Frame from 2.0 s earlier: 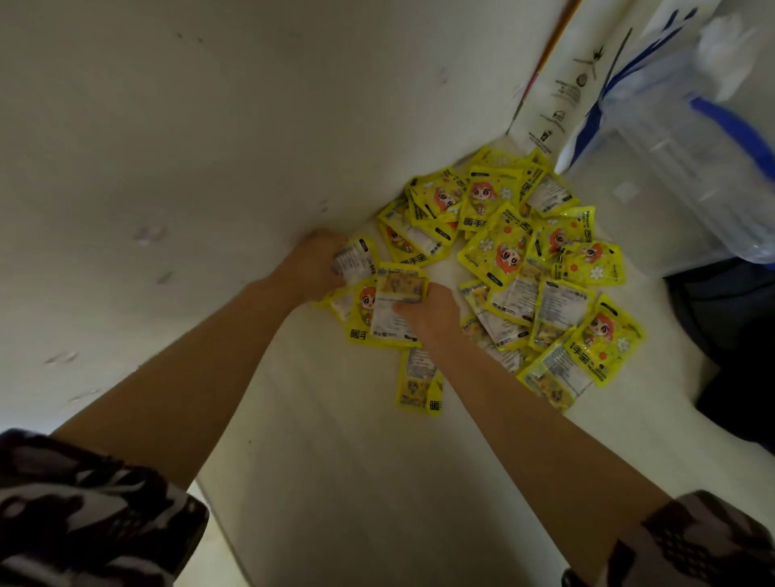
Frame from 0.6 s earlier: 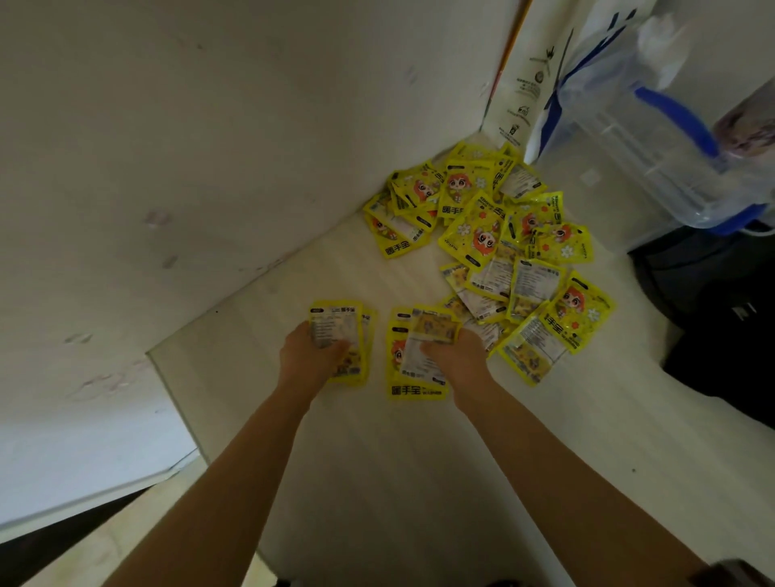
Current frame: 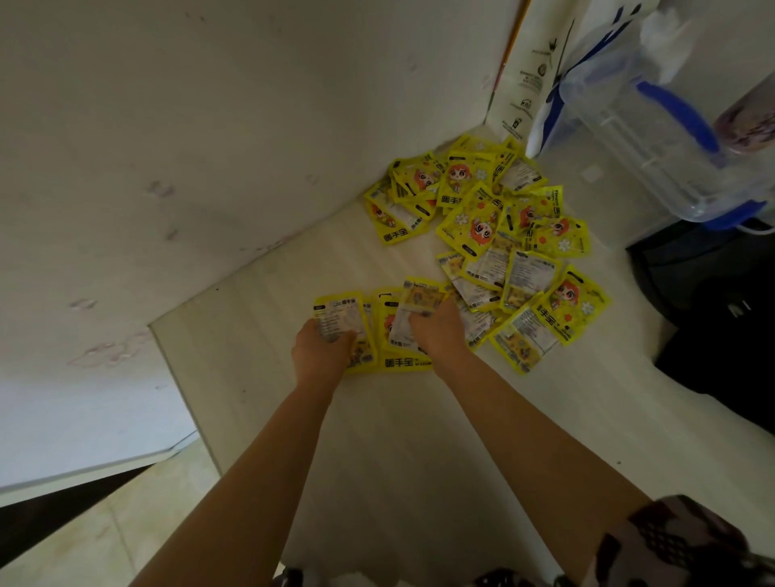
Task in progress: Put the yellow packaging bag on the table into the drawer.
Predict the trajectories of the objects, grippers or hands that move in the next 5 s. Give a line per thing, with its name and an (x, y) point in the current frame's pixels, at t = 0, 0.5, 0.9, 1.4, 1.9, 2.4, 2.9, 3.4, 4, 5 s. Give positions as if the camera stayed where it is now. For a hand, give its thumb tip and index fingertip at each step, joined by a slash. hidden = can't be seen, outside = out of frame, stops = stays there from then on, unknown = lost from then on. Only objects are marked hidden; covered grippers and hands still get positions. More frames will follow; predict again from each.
bunch of yellow packets: (346, 332) (352, 355) (363, 382) (367, 484) outside outside outside outside outside outside
bunch of yellow packets: (409, 324) (419, 327) (443, 372) (457, 502) outside outside outside outside outside outside
left hand: (352, 330)/(340, 325) (361, 355)/(354, 345) (377, 386)/(372, 374) (372, 494)/(375, 473) outside outside outside outside outside outside
right hand: (412, 314)/(423, 306) (425, 321)/(425, 306) (450, 365)/(441, 347) (460, 520)/(461, 488) outside outside outside outside outside outside

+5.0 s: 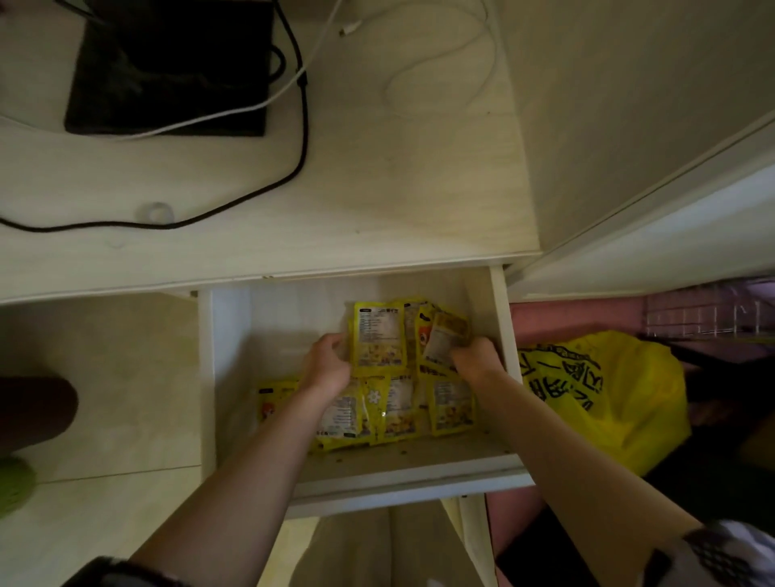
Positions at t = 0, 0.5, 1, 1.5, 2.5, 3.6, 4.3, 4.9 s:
left hand: (349, 362)/(341, 335) (303, 392)/(299, 372) (180, 550)/(183, 515) outside outside outside outside outside
right hand: (453, 351)/(454, 352) (444, 376)/(443, 361) (280, 476)/(282, 435) outside/(35, 576) outside outside outside outside

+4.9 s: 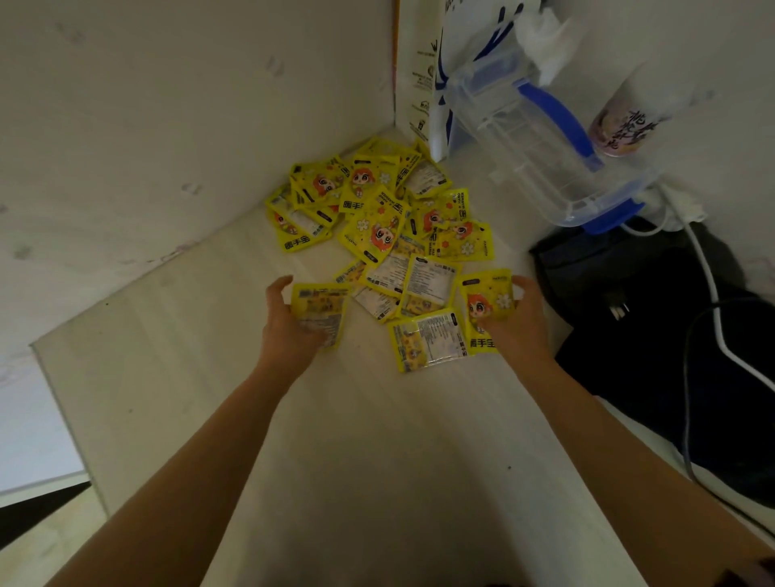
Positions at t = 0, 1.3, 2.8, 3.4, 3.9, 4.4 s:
bunch of yellow packets: (318, 312) (350, 341) (351, 273) (359, 299) (356, 352) (333, 452)
bunch of yellow packets: (488, 311) (439, 359) (430, 295) (435, 293) (428, 343) (417, 471)
left hand: (324, 335)/(301, 284) (340, 349)/(335, 320) (355, 269)/(333, 252) (361, 297)/(345, 281) (357, 346)/(340, 336) (336, 443)/(324, 429)
right hand: (475, 306)/(504, 281) (441, 364)/(446, 345) (419, 286)/(437, 287) (444, 284)/(455, 281) (441, 332)/(452, 327) (432, 466)/(443, 462)

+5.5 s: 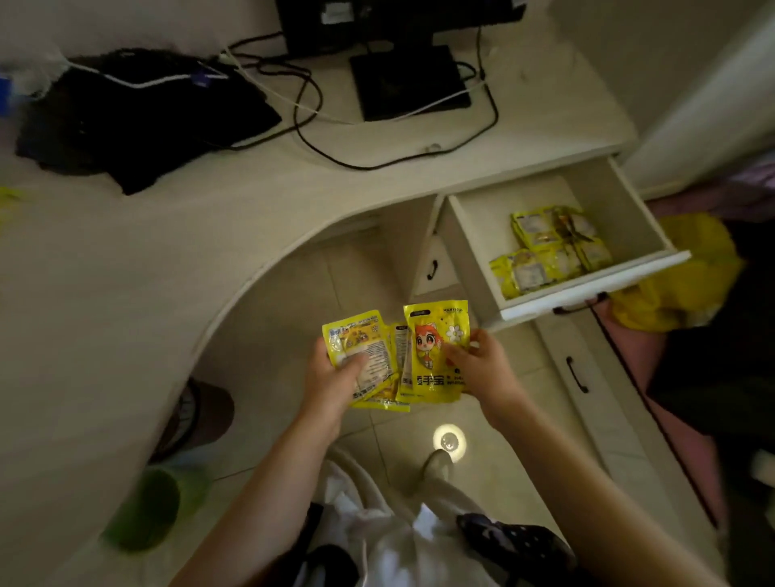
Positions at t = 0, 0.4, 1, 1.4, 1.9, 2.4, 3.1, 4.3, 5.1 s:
bunch of yellow packets: (362, 356) (499, 351) (512, 256) (500, 238) (478, 229) (480, 234) (484, 233) (484, 233) hidden
bunch of yellow packets: (435, 351) (572, 365) (577, 259) (552, 225) (511, 219) (521, 223) (516, 220) (516, 220) hidden
left hand: (365, 354)/(353, 341) (506, 352)/(494, 336) (520, 256)/(505, 247) (502, 235)/(474, 228) (478, 235)/(467, 229) (483, 238)/(467, 236) (496, 240)/(484, 235) (242, 437)/(236, 429) (15, 373)/(21, 370)
right hand: (442, 342)/(450, 335) (592, 358)/(596, 357) (594, 246)/(596, 247) (561, 207)/(568, 210) (524, 205)/(522, 212) (552, 217)/(544, 222) (551, 209)/(538, 208) (282, 348)/(276, 343) (56, 282)/(56, 279)

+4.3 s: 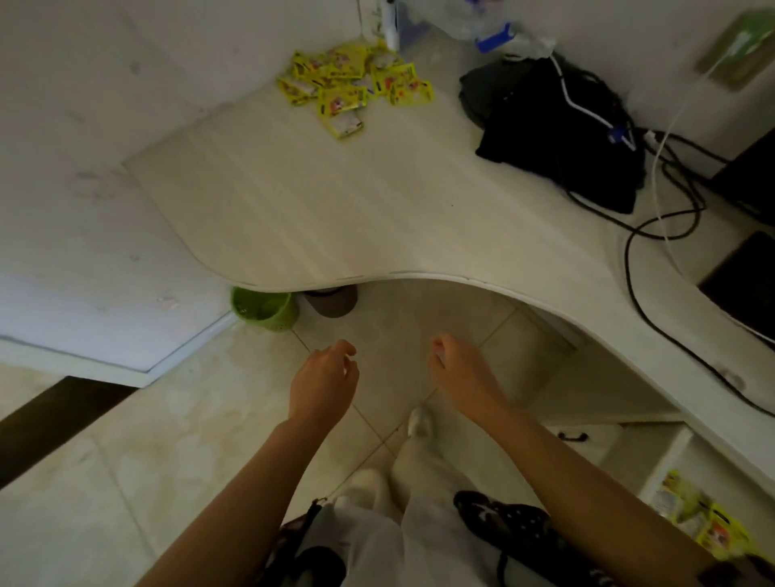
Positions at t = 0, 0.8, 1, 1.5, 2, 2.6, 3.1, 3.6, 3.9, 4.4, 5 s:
bunch of yellow packets: (344, 123) (344, 123) (344, 123) (344, 123) (347, 123) (338, 147) (332, 133) (356, 121) (356, 121) (337, 109) (310, 39)
bunch of yellow packets: (411, 92) (411, 92) (411, 92) (411, 92) (403, 97) (406, 117) (399, 92) (396, 91) (397, 94) (399, 101) (369, 54)
left hand: (351, 357)/(353, 347) (330, 185)/(332, 185) (323, 158)/(326, 159) (331, 119)/(322, 116) (356, 118)/(308, 111) (341, 151)/(318, 138) (325, 137)/(324, 129) (349, 122)/(344, 109) (348, 120)/(344, 109) (330, 114)/(327, 103) (309, 51)/(294, 31)
right hand: (434, 349)/(433, 340) (398, 167)/(399, 164) (395, 139)/(396, 138) (397, 95)/(401, 95) (405, 90)/(409, 74) (407, 110)/(415, 101) (394, 90)/(398, 84) (395, 80)/(399, 72) (394, 85)/(403, 80) (395, 90)/(403, 85) (361, 39)/(371, 48)

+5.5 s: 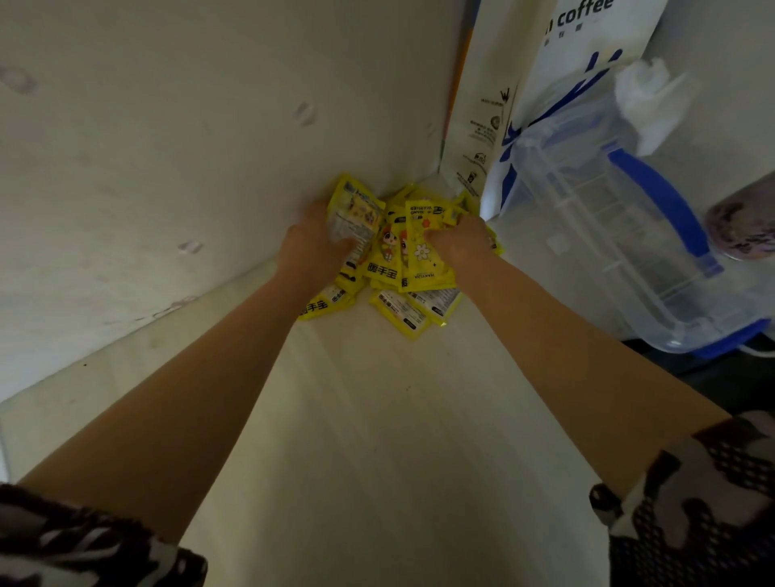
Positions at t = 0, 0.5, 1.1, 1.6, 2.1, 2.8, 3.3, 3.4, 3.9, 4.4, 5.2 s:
bunch of yellow packets: (354, 220) (347, 288) (374, 492) outside outside outside outside outside outside outside outside
bunch of yellow packets: (429, 244) (448, 273) (495, 496) outside outside outside hidden hidden hidden hidden outside
left hand: (350, 237)/(326, 209) (343, 305)/(318, 281) (372, 494)/(356, 485) outside outside outside outside outside outside outside outside
right hand: (428, 231)/(433, 232) (456, 261)/(468, 237) (498, 460)/(504, 446) outside outside outside outside outside outside outside outside

